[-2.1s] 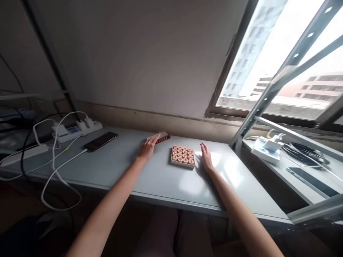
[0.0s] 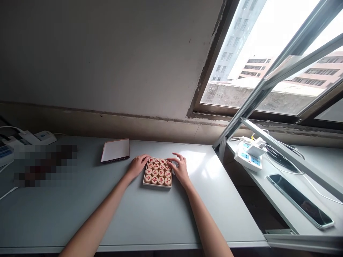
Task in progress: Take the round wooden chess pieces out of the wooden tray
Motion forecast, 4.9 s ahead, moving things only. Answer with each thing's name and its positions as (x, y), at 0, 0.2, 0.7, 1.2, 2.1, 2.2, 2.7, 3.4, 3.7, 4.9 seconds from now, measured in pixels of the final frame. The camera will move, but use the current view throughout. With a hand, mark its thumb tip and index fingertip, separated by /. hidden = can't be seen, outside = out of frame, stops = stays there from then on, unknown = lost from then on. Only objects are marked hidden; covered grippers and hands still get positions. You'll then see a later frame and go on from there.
round wooden chess piece, red character: (168, 163) (169, 161) (180, 158) (179, 158) (176, 159) stops
right hand: (169, 160)/(167, 159) (168, 161)/(168, 159) (178, 157)/(178, 153) (174, 165)/(174, 164) (166, 176)/(168, 172) (167, 175)/(169, 171) (166, 177)/(166, 172) (175, 176)/(175, 171) (167, 187)/(168, 181) (173, 164)/(172, 155)

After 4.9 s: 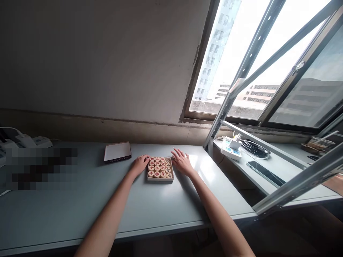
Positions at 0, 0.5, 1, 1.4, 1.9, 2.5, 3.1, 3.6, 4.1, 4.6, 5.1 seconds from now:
round wooden chess piece, red character: (162, 160) (162, 160) (163, 159) (183, 158) (188, 157) (188, 157) (188, 157) (188, 157) (188, 157) (188, 157) hidden
round wooden chess piece, red character: (162, 164) (162, 164) (162, 164) (162, 164) (163, 163) (178, 163) (194, 162) hidden hidden hidden hidden
round wooden chess piece, red character: (163, 169) (163, 169) (163, 169) (163, 169) (163, 169) (163, 169) (164, 167) (193, 161) (192, 163) hidden hidden
right hand: (173, 159)/(171, 153) (188, 156)/(185, 152) (165, 161)/(160, 158) (183, 155)/(183, 155) (164, 164)/(160, 162) (186, 159)/(184, 160) (167, 171)/(161, 170) (194, 166)/(193, 162) (194, 166)/(193, 163) (188, 156)/(187, 150) (189, 156)/(187, 149)

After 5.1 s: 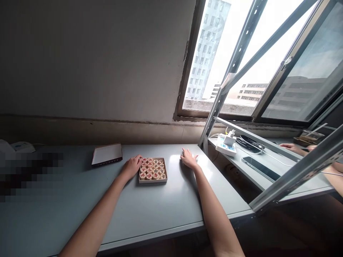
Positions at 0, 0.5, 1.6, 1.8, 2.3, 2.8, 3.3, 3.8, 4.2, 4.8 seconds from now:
round wooden chess piece, red character: (155, 175) (157, 172) (194, 168) (194, 167) hidden hidden hidden hidden hidden hidden
round wooden chess piece, red character: (150, 161) (150, 161) (150, 161) (150, 161) (150, 160) (181, 160) stops
round wooden chess piece, red character: (150, 165) (150, 165) (150, 165) (150, 165) (150, 165) (150, 165) (150, 166) (170, 161) (175, 163) (183, 165)
right hand: (184, 156)/(182, 148) (157, 171)/(151, 170) (193, 170)/(194, 167) (193, 169)/(195, 170) (149, 161)/(145, 158) (184, 158)/(178, 155) (154, 167)/(147, 166) (169, 164)/(168, 160) (170, 166)/(166, 161) (150, 171)/(147, 168)

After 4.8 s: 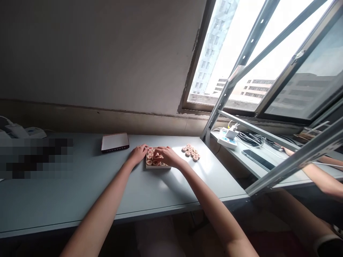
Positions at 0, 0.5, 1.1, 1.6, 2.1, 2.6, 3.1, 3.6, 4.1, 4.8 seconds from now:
round wooden chess piece, red character: (156, 156) (188, 156) (191, 157) (191, 157) hidden hidden hidden hidden hidden hidden
round wooden chess piece, red character: (155, 162) (155, 162) (157, 161) (159, 162) (188, 162) (192, 163) hidden hidden hidden hidden
round wooden chess piece, red character: (150, 153) (150, 153) (150, 153) (150, 153) (150, 153) (150, 153) (150, 153) (150, 153) (150, 153) (167, 149)
right hand: (156, 158)/(154, 156) (189, 156)/(188, 158) (157, 163)/(156, 162) (158, 166)/(157, 164) (190, 158)/(190, 163) (191, 162)/(192, 163) (177, 157)/(173, 153) (152, 151)/(152, 148) (175, 149)/(172, 146) (165, 150)/(165, 149)

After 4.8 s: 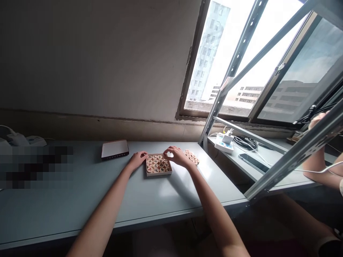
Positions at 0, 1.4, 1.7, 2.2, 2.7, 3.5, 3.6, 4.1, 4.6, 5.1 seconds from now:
square wooden tray: (159, 165) (159, 165) (159, 165) (159, 165) (159, 165) (159, 165) (159, 165) (159, 165) (159, 165) (149, 166)
round wooden chess piece, red character: (150, 170) (150, 170) (151, 169) (177, 166) hidden hidden hidden hidden hidden hidden
right hand: (164, 156)/(164, 155) (169, 166)/(164, 161) (151, 170)/(148, 169) (180, 167)/(180, 165) (176, 168)/(174, 165) (180, 162)/(177, 159) (175, 159)/(170, 154) (178, 158)/(173, 154) (168, 154)/(164, 150) (157, 158)/(159, 157)

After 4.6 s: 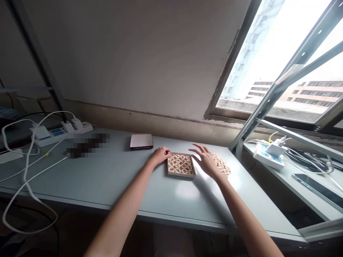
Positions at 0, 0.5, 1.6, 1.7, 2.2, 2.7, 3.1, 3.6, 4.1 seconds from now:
square wooden tray: (181, 165) (172, 163) stops
round wooden chess piece, black character: (188, 162) (182, 158) hidden hidden (203, 160) hidden hidden hidden hidden
round wooden chess piece, black character: hidden hidden (181, 160) (181, 160) (184, 161) (202, 163) (208, 163) hidden hidden
left hand: (170, 154)/(171, 153) (164, 150)/(167, 150) (164, 149)/(166, 150) (164, 149)/(166, 150) (165, 150)/(167, 151) (165, 150)/(167, 151) (165, 150)/(167, 151) (159, 143)/(160, 143) unknown
right hand: (193, 154)/(189, 150) (180, 156)/(182, 155) (193, 154)/(191, 152) (184, 158)/(182, 156) (180, 163)/(182, 161) (199, 161)/(200, 161) (205, 163)/(207, 161) (205, 161)/(208, 162) (200, 152)/(201, 156)

